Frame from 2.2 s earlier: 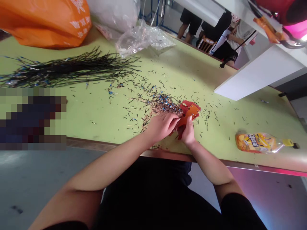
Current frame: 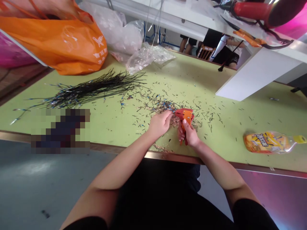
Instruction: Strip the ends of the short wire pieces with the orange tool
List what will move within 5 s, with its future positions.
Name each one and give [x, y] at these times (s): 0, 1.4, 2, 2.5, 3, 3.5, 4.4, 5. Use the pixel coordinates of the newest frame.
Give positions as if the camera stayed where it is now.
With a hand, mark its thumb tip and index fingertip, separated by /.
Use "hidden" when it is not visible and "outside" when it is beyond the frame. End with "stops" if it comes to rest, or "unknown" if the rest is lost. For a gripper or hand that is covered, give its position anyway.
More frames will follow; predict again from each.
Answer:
orange and red wire stripper: [186, 118] [184, 118] [210, 112] [189, 115] stops
short black wire pieces: [173, 112] [170, 110] [153, 105] [174, 114] [179, 119] [178, 119] hidden hidden
left hand: [172, 115]/[173, 116] [169, 112]/[170, 116] [150, 104]/[157, 107] [171, 116]/[172, 117] [176, 122]/[176, 125] [175, 124]/[175, 127] stops
right hand: [184, 119]/[182, 132] [185, 119]/[178, 130] [212, 108]/[204, 118] [189, 118]/[178, 122] [189, 119]/[178, 118] [189, 118]/[178, 119] [189, 117]/[177, 120] [186, 117]/[180, 118]

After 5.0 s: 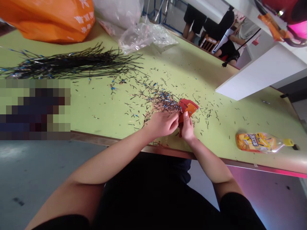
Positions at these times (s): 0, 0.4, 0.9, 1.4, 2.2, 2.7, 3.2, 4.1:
orange and red wire stripper: [188, 109] [187, 109] [188, 110] [190, 113] [191, 116] [192, 116] [188, 115] [188, 112]
short black wire pieces: hidden hidden hidden [180, 120] [181, 121] [180, 121] [174, 109] [170, 104]
left hand: [175, 119]/[174, 122] [176, 119]/[175, 122] [175, 120]/[174, 123] [177, 121]/[175, 127] [177, 124]/[179, 127] [176, 124]/[180, 125] [172, 111]/[174, 113] [171, 105]/[173, 108]
right hand: [185, 112]/[178, 112] [187, 111]/[177, 112] [191, 112]/[178, 126] [192, 115]/[179, 128] [196, 118]/[181, 132] [193, 119]/[182, 132] [194, 114]/[178, 126] [181, 122]/[176, 122]

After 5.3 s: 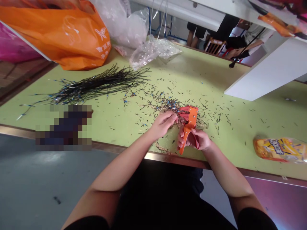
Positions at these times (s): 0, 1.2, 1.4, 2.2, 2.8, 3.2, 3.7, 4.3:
orange and red wire stripper: [190, 122] [188, 124] [188, 125] [187, 124] [188, 122] [202, 116] [189, 120] [189, 120]
short black wire pieces: [178, 115] [175, 118] [175, 117] [174, 115] [176, 111] [170, 109] [175, 112] [175, 111]
left hand: [177, 116]/[176, 124] [175, 119]/[170, 126] [174, 119]/[170, 125] [172, 116]/[167, 122] [175, 113]/[173, 120] [167, 109]/[169, 115] [172, 113]/[172, 118] [172, 112]/[171, 118]
right hand: [192, 130]/[184, 136] [192, 131]/[186, 140] [191, 132]/[184, 140] [182, 132]/[183, 139] [185, 131]/[179, 136] [200, 120]/[193, 126] [187, 128]/[182, 135] [187, 125]/[183, 135]

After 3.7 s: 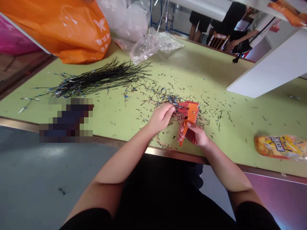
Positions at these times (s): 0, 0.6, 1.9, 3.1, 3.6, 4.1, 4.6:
orange and red wire stripper: [190, 116] [191, 116] [215, 112] [193, 113] stops
short black wire pieces: [176, 107] [176, 107] [167, 102] [181, 112] [182, 113] hidden hidden
left hand: [174, 108]/[173, 114] [173, 108]/[172, 113] [162, 99]/[165, 104] [178, 115]/[177, 119] [179, 116]/[177, 120] [181, 118]/[178, 124] [183, 119]/[179, 125]
right hand: [188, 123]/[183, 131] [188, 121]/[184, 131] [211, 115]/[200, 119] [192, 119]/[181, 116] [192, 118]/[181, 115] [191, 118]/[182, 119] [192, 118]/[183, 119]

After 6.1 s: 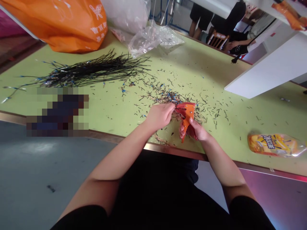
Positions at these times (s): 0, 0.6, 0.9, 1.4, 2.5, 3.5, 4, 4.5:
orange and red wire stripper: [187, 114] [188, 113] [195, 111] [193, 111] [190, 108] [192, 109] [193, 111] [189, 115]
left hand: [171, 109]/[172, 112] [171, 108]/[172, 112] [168, 102]/[170, 107] [174, 110]/[175, 113] [179, 115]/[177, 119] [172, 106]/[173, 105] [172, 104]/[174, 104] [174, 107]/[175, 107]
right hand: [190, 117]/[182, 130] [186, 117]/[184, 130] [195, 113]/[189, 125] [194, 115]/[180, 120] [189, 115]/[178, 114] [193, 115]/[182, 117] [185, 118]/[183, 119] [181, 125]/[177, 125]

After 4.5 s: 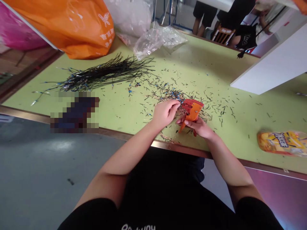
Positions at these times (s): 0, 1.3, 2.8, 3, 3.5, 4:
orange and red wire stripper: [192, 112] [191, 111] [197, 110] [196, 110] [200, 108] [199, 107]
short black wire pieces: [181, 103] [181, 104] [183, 104] [187, 108] hidden hidden
left hand: [177, 104]/[179, 104] [178, 105]/[179, 105] [180, 107]/[181, 106] [183, 111]/[184, 111] [187, 114]/[187, 116] [184, 110]/[185, 111]
right hand: [185, 122]/[181, 122] [185, 116]/[186, 126] [195, 114]/[185, 116] [195, 113]/[185, 112] [197, 112]/[189, 114] [202, 107]/[188, 117]

